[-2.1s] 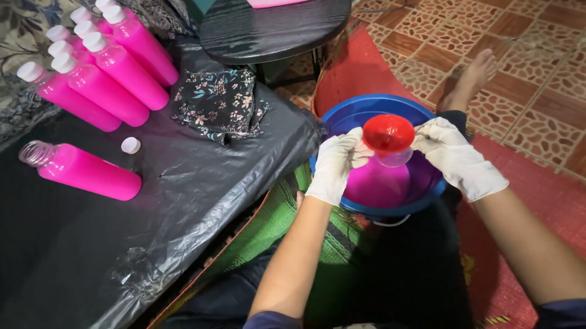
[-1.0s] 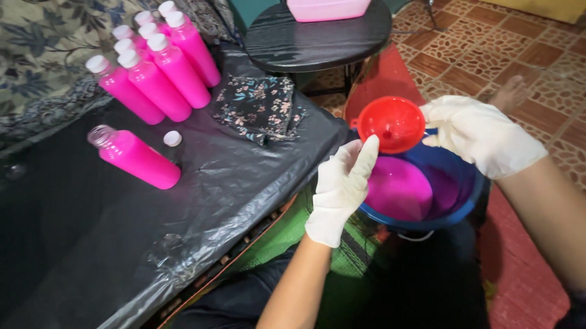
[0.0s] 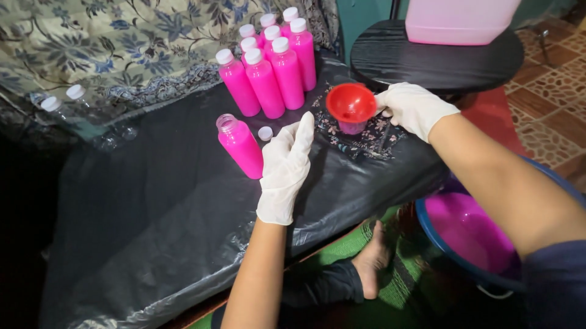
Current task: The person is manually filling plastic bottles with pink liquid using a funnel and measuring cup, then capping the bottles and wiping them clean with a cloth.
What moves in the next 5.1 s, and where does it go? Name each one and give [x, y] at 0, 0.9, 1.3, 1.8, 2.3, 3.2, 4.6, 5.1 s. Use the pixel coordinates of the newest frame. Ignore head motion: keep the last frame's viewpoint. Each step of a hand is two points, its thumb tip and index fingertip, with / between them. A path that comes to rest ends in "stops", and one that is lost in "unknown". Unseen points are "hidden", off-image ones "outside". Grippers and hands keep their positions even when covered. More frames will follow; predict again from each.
white bottle cap: [266, 133] [266, 133] [266, 133] [266, 133] hidden hidden [225, 118] [233, 115]
left hand: [315, 118]/[312, 125] [335, 96]/[330, 93] [345, 97]/[344, 104] [133, 88]/[126, 61] [235, 145]/[205, 99] [256, 154]/[239, 128] [253, 153]/[246, 129] [253, 154]/[246, 130]
right hand: [368, 105]/[373, 108] [378, 102]/[381, 105] [405, 100]/[405, 106] [299, 74]/[285, 65] [253, 119]/[247, 107] [266, 130]/[265, 131] [220, 117]/[214, 111] [236, 99]/[240, 99]

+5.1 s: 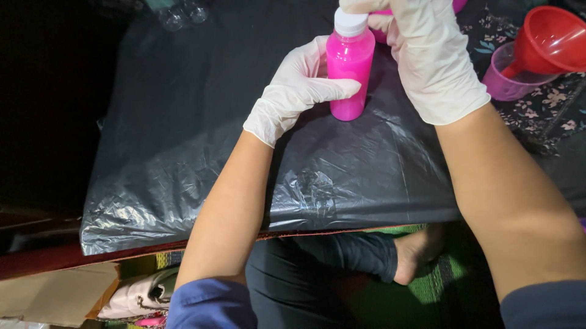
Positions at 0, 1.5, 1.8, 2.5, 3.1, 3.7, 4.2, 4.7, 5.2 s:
left hand: [356, 88]/[355, 49] [359, 88]/[359, 50] [357, 88]/[357, 53] [356, 87]/[358, 51] [358, 86]/[356, 50] [373, 93]/[372, 58] [378, 94]/[375, 58] [375, 96]/[378, 55] [379, 96]/[376, 53]
right hand: outside [341, 32]/[357, 27] unknown

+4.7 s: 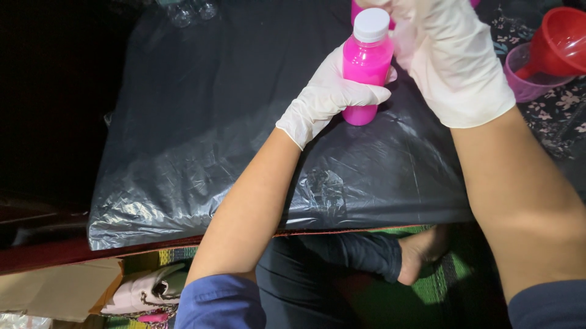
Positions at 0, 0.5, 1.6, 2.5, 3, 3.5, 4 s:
left hand: [387, 96]/[391, 56] [390, 96]/[388, 53] [393, 104]/[386, 71] [394, 111]/[385, 48] [396, 101]/[390, 73] [394, 103]/[389, 69] [392, 102]/[375, 31]
right hand: outside [356, 22]/outside [352, 20]/outside [362, 20]/outside [364, 17]/outside [370, 19]/outside [365, 35]/outside

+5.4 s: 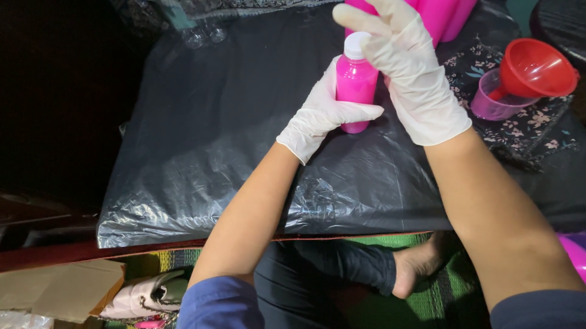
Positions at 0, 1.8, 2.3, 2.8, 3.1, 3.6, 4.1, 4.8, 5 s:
red plastic funnel: [536, 69] [536, 69] [536, 69] [531, 72] [527, 71] [524, 69] [561, 6] [579, 2] outside
clear measuring cup: [495, 98] [495, 98] [495, 98] [501, 100] [496, 98] [491, 93] [526, 57] [544, 56] [552, 71]
left hand: [380, 113]/[363, 67] [343, 69]/[301, 4] [537, 122]/[490, 31] [543, 122]/[498, 28] [537, 113]/[496, 22] [535, 108]/[496, 19] outside outside outside

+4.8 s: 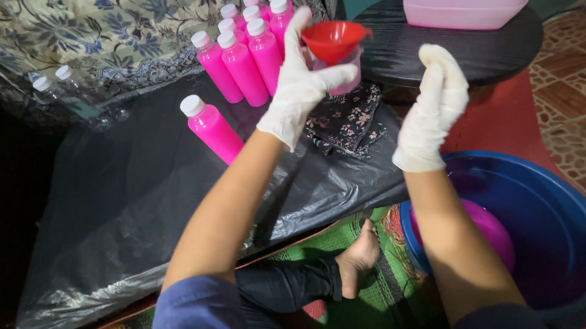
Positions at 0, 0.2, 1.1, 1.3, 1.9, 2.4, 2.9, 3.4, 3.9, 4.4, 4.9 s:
red plastic funnel: [333, 41] [340, 51] [270, 65] [255, 63] [267, 62] [272, 50] [277, 34] [273, 26] [245, 14] outside [381, 23]
clear measuring cup: [339, 77] [345, 85] [275, 87] [262, 87] [274, 88] [273, 78] [281, 60] [279, 51] [252, 32] [342, 32] [382, 54]
black floral cloth: [348, 122] [348, 122] [332, 130] [340, 131] [340, 120] [328, 112] [327, 108] [324, 108] [317, 105] [317, 141] [300, 120]
left hand: [352, 73]/[307, 11] [358, 85]/[316, 22] [292, 87]/[232, 34] [278, 85]/[223, 40] [291, 81]/[239, 46] [297, 69]/[248, 40] [304, 53]/[257, 27] [301, 42]/[257, 21] [278, 21]/[238, 5] [356, 17]/outside [394, 56]/[365, 22]
right hand: [436, 67]/[426, 51] [418, 86]/[420, 74] [307, 83]/[306, 86] [302, 95]/[306, 98] [309, 81]/[308, 73] [312, 78]/[310, 68] [313, 66]/[317, 56] [312, 70]/[316, 65] [307, 78]/[291, 68] [289, 92]/[286, 84] [316, 108]/[314, 99]

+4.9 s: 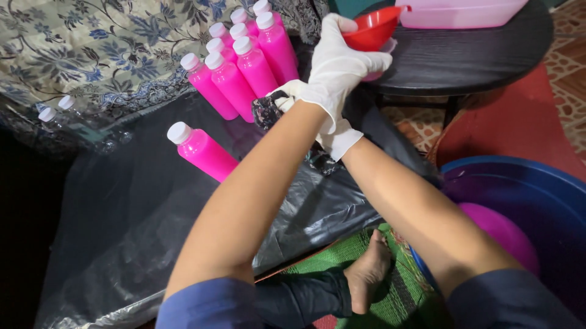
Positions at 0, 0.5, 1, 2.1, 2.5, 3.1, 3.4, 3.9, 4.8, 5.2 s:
black floral cloth: [298, 133] [273, 116] [324, 157] [293, 110] [307, 113] [309, 144] [325, 155] [340, 162] [307, 163] [311, 150]
left hand: [389, 63]/[355, 29] [392, 73]/[358, 13] [376, 59]/outside [300, 149]/[279, 148] [287, 135]/[286, 143] [240, 111]/[239, 107] [271, 111]/[264, 101] [353, 142]/[364, 121] [169, 139]/[172, 130] [177, 136]/[146, 113]
right hand: [311, 120]/[309, 112] [358, 158]/[353, 147] [304, 103]/[298, 94] [289, 78]/[287, 83] [306, 79]/[302, 71] [290, 126]/[288, 121] [291, 135]/[292, 143] [315, 57]/[311, 66] [314, 180]/[290, 127] [305, 150]/[296, 132]

